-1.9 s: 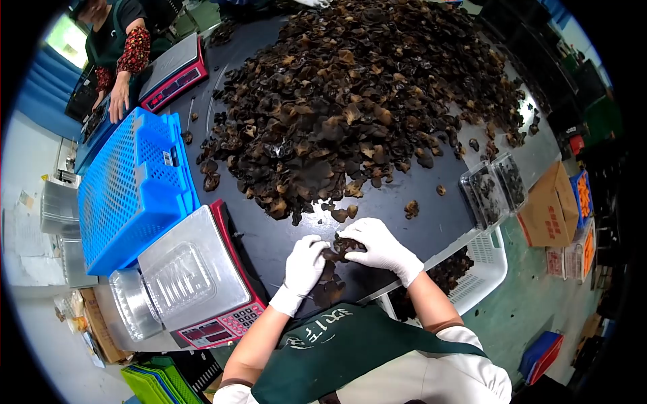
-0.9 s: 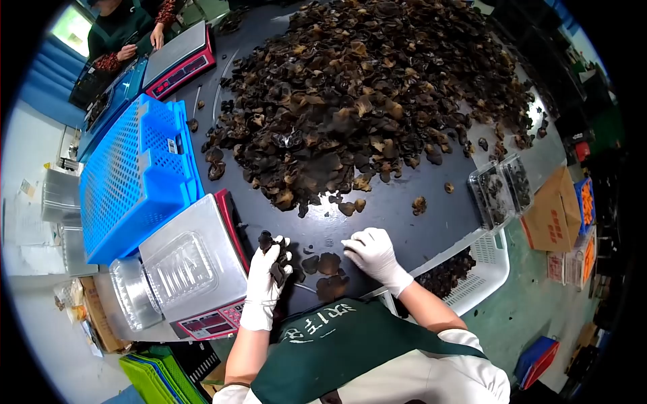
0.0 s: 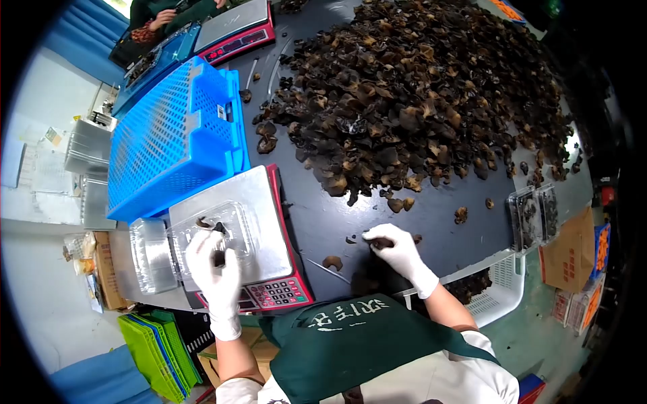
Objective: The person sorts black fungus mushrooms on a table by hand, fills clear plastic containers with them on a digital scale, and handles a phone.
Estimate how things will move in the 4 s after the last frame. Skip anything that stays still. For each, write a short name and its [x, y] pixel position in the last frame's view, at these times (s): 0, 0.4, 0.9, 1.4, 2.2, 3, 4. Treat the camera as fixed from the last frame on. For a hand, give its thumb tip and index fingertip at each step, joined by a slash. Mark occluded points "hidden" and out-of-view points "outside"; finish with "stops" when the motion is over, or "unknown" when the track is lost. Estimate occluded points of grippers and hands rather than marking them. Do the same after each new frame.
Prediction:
handful of flat brown fungus pieces: [379, 247] [424, 234] hidden hidden hidden hidden hidden
handful of black fungus: hidden hidden hidden [349, 262] [357, 260] [191, 246] hidden
handful of black fungus: hidden hidden [420, 236] [406, 210] [389, 210] [209, 241] hidden
small bunch of brown fungus: [461, 215] [461, 215] [461, 215] [461, 215] [461, 215] [461, 215] [445, 223]
left hand: [234, 255]/[225, 237] [344, 272]/[349, 263] [365, 294]/[376, 280] [355, 261]/[357, 247] [363, 262]/[359, 255] [171, 245]/[170, 237] [378, 269]/[378, 236]
right hand: [375, 249]/[366, 239] [430, 224]/[424, 211] [428, 233]/[426, 226] [405, 209]/[404, 200] [380, 216]/[379, 204] [213, 242]/[200, 226] [452, 225]/[453, 210]

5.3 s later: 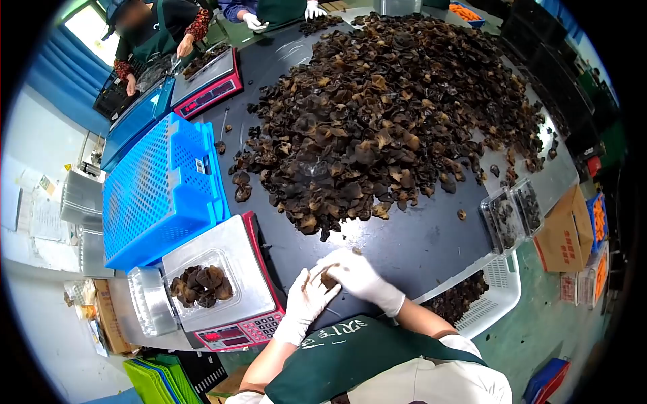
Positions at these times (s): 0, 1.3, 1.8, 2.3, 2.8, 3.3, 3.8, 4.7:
small bunch of brown fungus: [330, 277] [300, 304] [259, 297] [221, 289] [221, 289] [221, 289] [221, 289] hidden
left hand: [304, 269]/[321, 264] [285, 287]/[299, 292] [246, 289]/[237, 277] [383, 316]/[393, 301] [205, 326]/[203, 321] [293, 314]/[282, 294] [342, 298]/[343, 284] [321, 283]/[316, 265]
right hand: [330, 270]/[324, 264] [337, 254]/[336, 248] [372, 306]/[376, 303] [406, 273]/[412, 269] [329, 212]/[325, 189] [344, 285]/[345, 276] [383, 271]/[387, 269] [466, 230]/[454, 251]

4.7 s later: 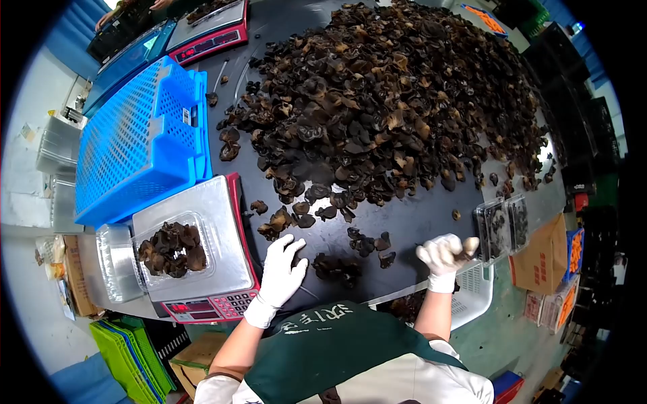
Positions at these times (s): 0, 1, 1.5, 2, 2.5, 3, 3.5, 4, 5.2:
handful of black fungus: hidden [297, 250] [289, 253] [318, 243] [320, 241] [318, 248] [320, 272] [311, 282] hidden
left hand: [305, 263]/[302, 243] [296, 243]/[300, 240] [274, 246]/[290, 244] [318, 246]/[315, 233] [319, 246]/[320, 232] [318, 252]/[319, 236] [325, 269]/[325, 265] [305, 258]/[322, 255] [245, 256]/[246, 233]
right hand: [468, 234]/[452, 253] [351, 278]/[351, 257] [368, 257]/[358, 247] [329, 276]/[333, 264] [397, 245]/[397, 240] [385, 239]/[393, 239] [346, 240]/[345, 236] [302, 295]/[305, 262] [288, 271]/[285, 265]

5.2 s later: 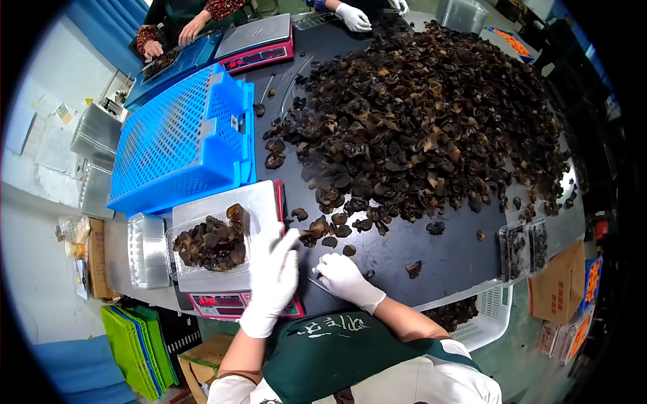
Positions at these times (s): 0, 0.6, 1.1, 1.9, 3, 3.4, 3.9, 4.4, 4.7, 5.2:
clear plastic container: [212, 242] [212, 242] [212, 242] [212, 242] [212, 242] [212, 242] [212, 242] [212, 242] [212, 242] [236, 245]
handful of black fungus: hidden hidden [350, 240] [356, 248] [352, 268] [257, 256] [180, 254] hidden hidden hidden
left hand: [288, 253]/[293, 232] [337, 249]/[345, 223] [340, 245]/[342, 231] [349, 257]/[351, 238] [357, 279]/[357, 253] [261, 259]/[252, 240] [185, 255]/[170, 242] [162, 267]/[150, 253] [176, 255]/[165, 242] [215, 264]/[204, 251]
right hand: [321, 276]/[319, 270] [399, 280]/[400, 274] [372, 228]/[371, 212] [413, 212]/[412, 208] [375, 260]/[369, 242] [378, 259]/[369, 241] [376, 261]/[365, 244] [377, 254]/[370, 235] [375, 258]/[365, 235] [273, 253]/[256, 233]

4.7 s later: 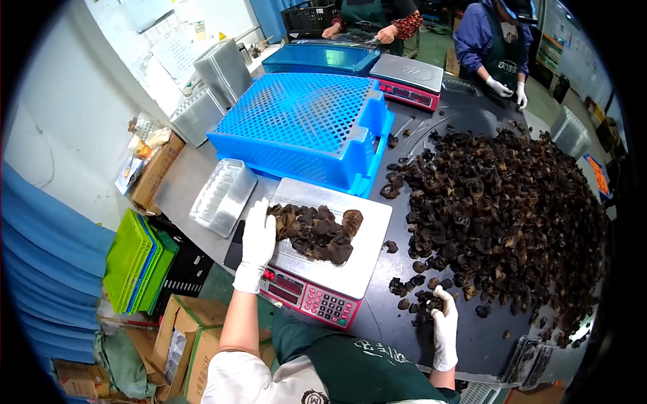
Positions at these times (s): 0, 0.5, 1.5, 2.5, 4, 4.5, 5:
clear plastic container: [312, 232] [334, 243] [327, 242] [338, 245] [332, 243] stops
left hand: [272, 219]/[266, 202] [308, 248]/[306, 231] [316, 268]/[289, 216] [324, 272]/[319, 214] [290, 248]/[290, 217] [297, 248]/[296, 225] [317, 254]/[319, 245]
right hand: [434, 311]/[436, 290] [380, 267]/[377, 244] [316, 263]/[315, 220] [363, 272]/[368, 231] [429, 268]/[421, 265] [446, 357]/[439, 362] [461, 335]/[457, 336]

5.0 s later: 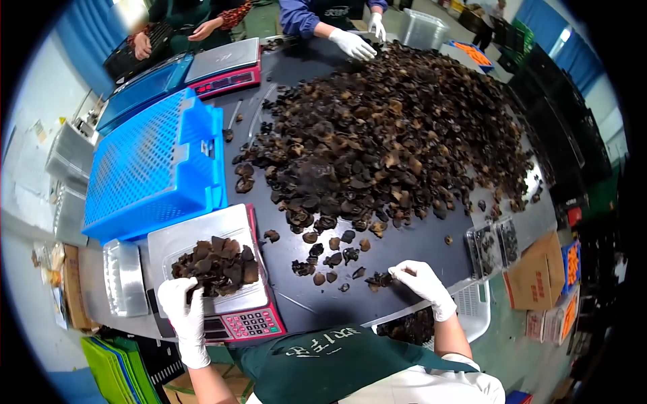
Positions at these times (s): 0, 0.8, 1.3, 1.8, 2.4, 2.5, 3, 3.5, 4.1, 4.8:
clear plastic container: [214, 269] [214, 269] [214, 269] [214, 269] [214, 269] [214, 269] [214, 269] [215, 265] [232, 264] [247, 267]
small bunch of brown fungus: hidden hidden [381, 228] [373, 254] [246, 251] [225, 251] hidden hidden hidden hidden
dark fungus piece: hidden hidden [338, 257] [337, 265] [286, 307] [268, 305] [290, 295] hidden hidden hidden
left hand: [200, 291]/[194, 284] [282, 315]/[285, 304] [335, 277]/[334, 258] [334, 264]/[339, 261] [284, 309]/[290, 300] [270, 308]/[274, 297] [290, 305]/[283, 287] [180, 304]/[166, 291] [188, 308]/[186, 303] [196, 319]/[191, 311]
right hand: [393, 276]/[391, 278] [407, 288]/[410, 285] [378, 233]/[380, 221] [382, 247]/[369, 246] [253, 255]/[241, 239] [242, 257]/[228, 240] [292, 299]/[276, 281] [269, 220]/[263, 203] [268, 264]/[260, 247] [288, 271]/[281, 242]

